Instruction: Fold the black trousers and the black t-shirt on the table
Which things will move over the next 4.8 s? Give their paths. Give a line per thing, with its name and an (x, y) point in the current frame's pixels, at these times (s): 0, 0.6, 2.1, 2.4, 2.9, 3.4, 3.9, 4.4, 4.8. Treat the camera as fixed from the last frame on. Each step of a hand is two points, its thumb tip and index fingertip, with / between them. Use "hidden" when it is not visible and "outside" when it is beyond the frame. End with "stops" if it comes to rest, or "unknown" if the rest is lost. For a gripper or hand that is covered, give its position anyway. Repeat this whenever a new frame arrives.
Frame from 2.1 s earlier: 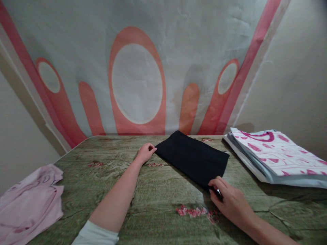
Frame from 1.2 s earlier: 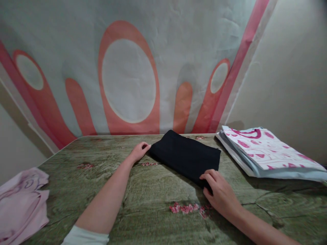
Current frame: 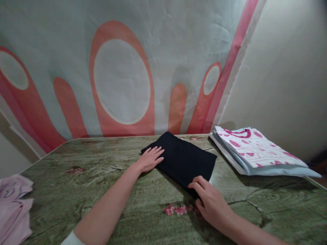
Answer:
black t-shirt: (182, 161) (177, 162) (163, 167) (163, 166) stops
left hand: (163, 159)/(165, 151) (187, 181)/(189, 166) (175, 173)/(175, 161) (177, 193)/(180, 173) (175, 216)/(171, 201) (169, 204)/(170, 205) (170, 207)/(173, 203) (171, 209)/(174, 204) (172, 206)/(173, 205)
right hand: (204, 201)/(189, 190) (210, 162)/(205, 157) (183, 141)/(183, 141) (185, 142)/(186, 143) (188, 140)/(188, 142) (189, 141)/(188, 142) (189, 142)/(188, 144) (196, 141)/(195, 143) (194, 144)/(195, 146)

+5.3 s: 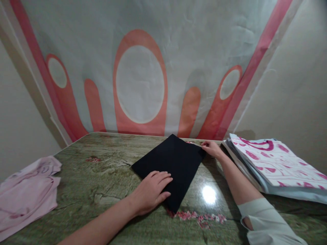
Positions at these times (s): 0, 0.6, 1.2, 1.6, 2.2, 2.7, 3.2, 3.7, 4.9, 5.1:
black t-shirt: (170, 167) (172, 170) (173, 171) (172, 170) (171, 169) (171, 168) (171, 166) (172, 166) (170, 161) (161, 162)
left hand: (170, 195)/(174, 181) (160, 178)/(160, 164) (156, 174)/(154, 162) (159, 177)/(159, 164) (165, 189)/(168, 172) (169, 199)/(174, 177) (171, 204)/(177, 184) (160, 181)/(162, 166) (164, 194)/(167, 194) (135, 180)/(139, 184)
right hand: (202, 147)/(201, 148) (181, 141)/(182, 140) (181, 140)/(182, 139) (182, 140)/(184, 140) (170, 151)/(171, 144) (174, 148)/(174, 142) (190, 154)/(190, 146) (186, 156)/(186, 147) (204, 148)/(202, 147) (203, 148)/(202, 151)

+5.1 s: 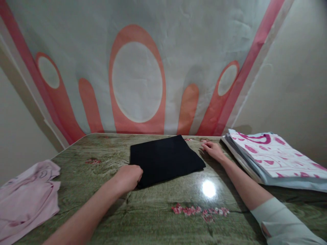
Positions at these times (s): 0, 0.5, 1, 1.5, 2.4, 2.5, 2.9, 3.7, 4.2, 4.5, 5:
black t-shirt: (163, 159) (163, 158) (163, 158) (165, 161) (167, 171) (170, 173) (172, 172) (173, 175) stops
left hand: (139, 179)/(142, 182) (156, 171)/(156, 159) unknown
right hand: (204, 144)/(203, 147) (187, 154)/(183, 146) (185, 159)/(184, 148) (189, 155)/(189, 148) (187, 157)/(185, 148) (190, 155)/(188, 147) (191, 146)/(191, 142) (178, 137)/(180, 138) stops

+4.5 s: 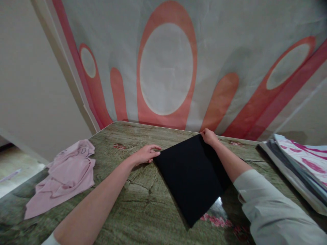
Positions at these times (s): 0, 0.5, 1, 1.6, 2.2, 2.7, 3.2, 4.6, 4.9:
black t-shirt: (195, 174) (194, 174) (194, 172) (193, 171) (192, 172) (193, 170) (195, 167) (200, 160) (198, 159)
left hand: (162, 154)/(162, 151) (162, 155)/(161, 152) (189, 177)/(190, 161) (193, 187)/(196, 168) (198, 201)/(202, 177) unknown
right hand: (201, 133)/(203, 135) (202, 133)/(203, 134) (212, 140)/(213, 143) (210, 142)/(212, 144) (214, 140)/(217, 141) (211, 162)/(210, 150) (241, 154)/(238, 154) (245, 185)/(254, 190) (243, 159)/(238, 157)

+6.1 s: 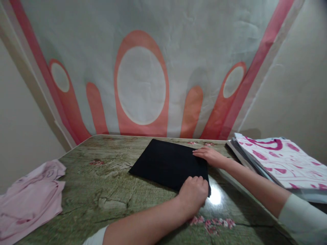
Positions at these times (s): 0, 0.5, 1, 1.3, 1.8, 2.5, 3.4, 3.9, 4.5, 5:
black t-shirt: (172, 165) (180, 155) (208, 148) (201, 179) (185, 185) (186, 185) (185, 184) (186, 186) (185, 184) (183, 184)
left hand: (205, 191)/(206, 187) (185, 151)/(190, 149) (176, 122)/(177, 125) (172, 119)/(173, 121) (167, 143)/(167, 143) (165, 150)/(165, 143) (162, 162)/(162, 156) (158, 163)/(155, 169) (158, 166)/(156, 170) (161, 166)/(156, 169)
right hand: (203, 157)/(192, 156) (210, 157)/(204, 156) (249, 132)/(239, 124) (226, 121)/(215, 122) (192, 142)/(193, 148) (200, 142)/(199, 141) (201, 150)/(202, 144) (205, 150)/(204, 148) (206, 159)/(206, 155) (211, 167)/(210, 161)

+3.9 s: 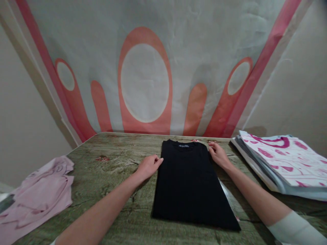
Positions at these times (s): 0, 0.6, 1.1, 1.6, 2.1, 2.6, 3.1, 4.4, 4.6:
black t-shirt: (190, 182) (188, 180) (187, 180) (188, 180) (187, 180) (191, 180) (196, 181) stops
left hand: (162, 160)/(159, 165) (162, 163)/(160, 166) (165, 162)/(160, 165) (163, 163)/(160, 165) (168, 168)/(166, 167) (171, 176)/(170, 175) (151, 154)/(152, 155) (155, 156)/(155, 156) (155, 156)/(157, 157)
right hand: (209, 147)/(208, 145) (210, 156)/(209, 152) (215, 163)/(214, 158) (215, 175)/(216, 172) (203, 204)/(196, 181) (218, 182)/(209, 169) (210, 184)/(204, 177) (162, 149)/(161, 144) (162, 148)/(162, 144)

